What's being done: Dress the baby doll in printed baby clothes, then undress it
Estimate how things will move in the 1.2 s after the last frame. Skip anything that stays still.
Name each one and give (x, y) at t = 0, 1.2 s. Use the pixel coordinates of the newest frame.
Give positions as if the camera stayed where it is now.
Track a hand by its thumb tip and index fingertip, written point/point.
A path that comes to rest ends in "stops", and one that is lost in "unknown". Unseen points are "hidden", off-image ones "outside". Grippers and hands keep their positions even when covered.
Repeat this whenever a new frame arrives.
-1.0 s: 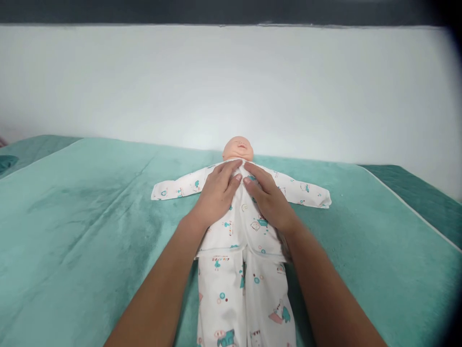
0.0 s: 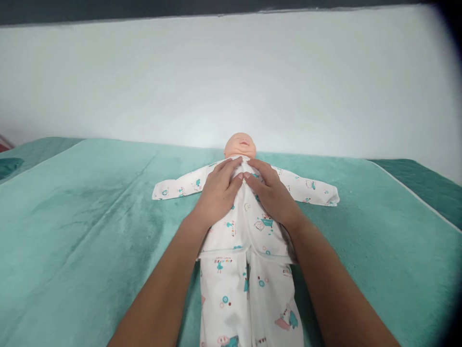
right hand: (247, 174)/(245, 162) (256, 172)/(253, 162)

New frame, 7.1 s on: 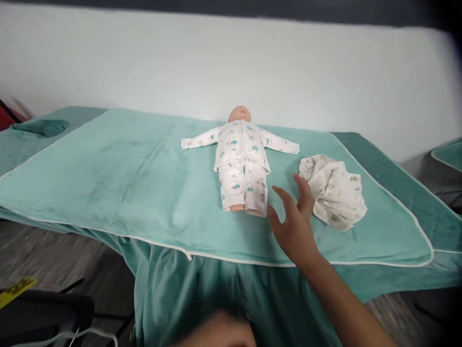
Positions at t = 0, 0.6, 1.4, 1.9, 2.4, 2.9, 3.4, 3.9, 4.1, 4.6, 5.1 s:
left hand: (234, 281)/(231, 285) (227, 118)/(230, 123) (235, 126)/(244, 120) (237, 125)/(243, 120) (237, 125)/(244, 121) (238, 126)/(243, 121) (239, 130)/(245, 129) (240, 131)/(244, 130) stops
right hand: (273, 208)/(272, 191) (255, 124)/(252, 121) (241, 124)/(243, 125) (247, 123)/(245, 117) (245, 124)/(240, 119) (250, 126)/(244, 123) (249, 129)/(244, 128) (246, 133)/(246, 132) stops

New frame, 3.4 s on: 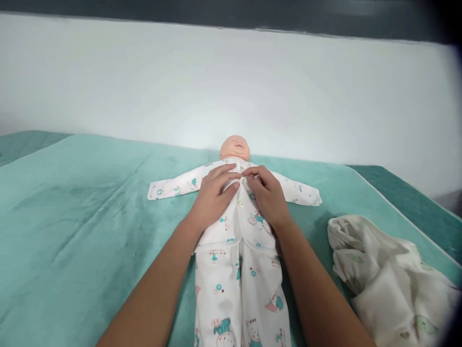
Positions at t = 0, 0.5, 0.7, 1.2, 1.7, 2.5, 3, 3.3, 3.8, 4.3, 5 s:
left hand: (237, 182)/(246, 177) (238, 183)/(245, 180) (237, 183)/(243, 183) (237, 185)/(243, 184) (238, 185)/(242, 185) (241, 200)/(249, 202) (240, 203)/(247, 205) (239, 201)/(244, 204) (242, 199)/(242, 203) stops
right hand: (253, 179)/(244, 176) (248, 184)/(249, 182) (247, 184)/(249, 183) (247, 184)/(249, 184) (248, 185)/(246, 187) (250, 188)/(253, 195) (247, 206)/(247, 203) (244, 203)/(247, 202) (244, 200)/(248, 203) (246, 197)/(252, 203) (248, 192)/(252, 203)

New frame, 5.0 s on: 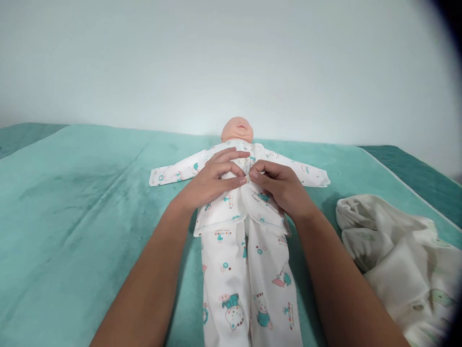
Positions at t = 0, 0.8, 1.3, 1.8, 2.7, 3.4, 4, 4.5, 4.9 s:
baby doll: (242, 180) (242, 180) (242, 180) (242, 180) (242, 180) (240, 188) (248, 186) (255, 187) (243, 189)
printed baby shirt: (243, 186) (241, 184) (235, 180) (239, 181) (230, 179) (225, 182) (215, 187) (215, 193) (242, 186)
left hand: (247, 180)/(245, 184) (218, 163)/(209, 166) (173, 170)/(163, 157) (214, 162)/(226, 153) (190, 160)/(194, 155) (187, 162)/(192, 157) (182, 167)/(181, 153) (181, 171)/(180, 158) (187, 172)/(195, 159)
right hand: (252, 172)/(256, 183) (266, 158)/(280, 180) (273, 164)/(268, 155) (269, 156)/(262, 152) (253, 149)/(245, 143) (197, 167)/(200, 167) (213, 156)/(215, 156) (218, 151)/(222, 150) (202, 163)/(206, 162)

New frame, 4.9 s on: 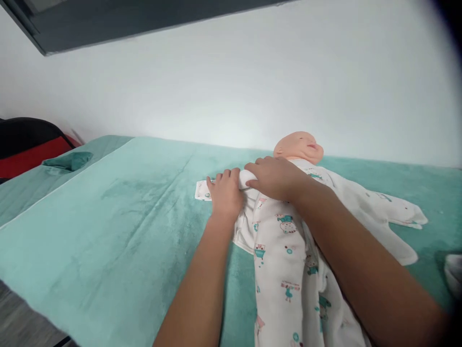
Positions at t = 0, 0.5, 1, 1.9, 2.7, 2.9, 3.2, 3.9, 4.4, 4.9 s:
baby doll: (294, 212) (298, 208) (304, 210) (284, 202) (279, 206) (285, 208) stops
printed baby shirt: (296, 210) (294, 208) (314, 215) (364, 226) (354, 241) stops
printed baby pants: (303, 275) (303, 275) (303, 275) (303, 275) (303, 275) (303, 275) (296, 269) (302, 294) (308, 318) (304, 328)
left hand: (232, 186)/(240, 173) (229, 182)/(234, 171) (302, 170)/(310, 166) (326, 188)/(329, 181) (332, 178)/(339, 177) (277, 164)/(285, 159) (262, 172)/(259, 176) (285, 187)/(271, 190) (278, 203)/(254, 213) (263, 250)/(249, 251)
right hand: (250, 180)/(252, 177) (335, 181)/(319, 168) (351, 189)/(335, 170) (360, 185)/(347, 182) (407, 180)/(413, 167) (330, 176)/(325, 168) (310, 182)/(301, 171) (302, 192)/(319, 194) (327, 195)/(343, 217) (332, 281)/(353, 291)

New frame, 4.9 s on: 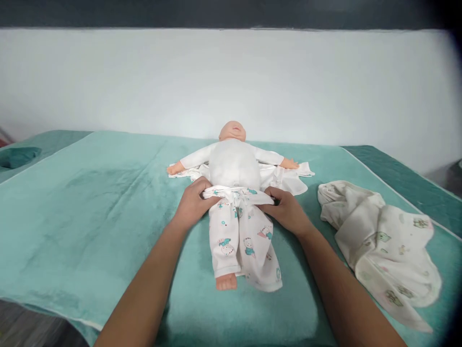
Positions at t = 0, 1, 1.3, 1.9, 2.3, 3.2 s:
printed baby pants: (242, 231) (242, 242) (246, 258) hidden hidden hidden
left hand: (218, 196)/(209, 198) (232, 303)/(224, 219) (243, 309)/(236, 250) unknown
right hand: (257, 204)/(268, 207) (259, 304)/(260, 232) (260, 281)/(267, 270) unknown

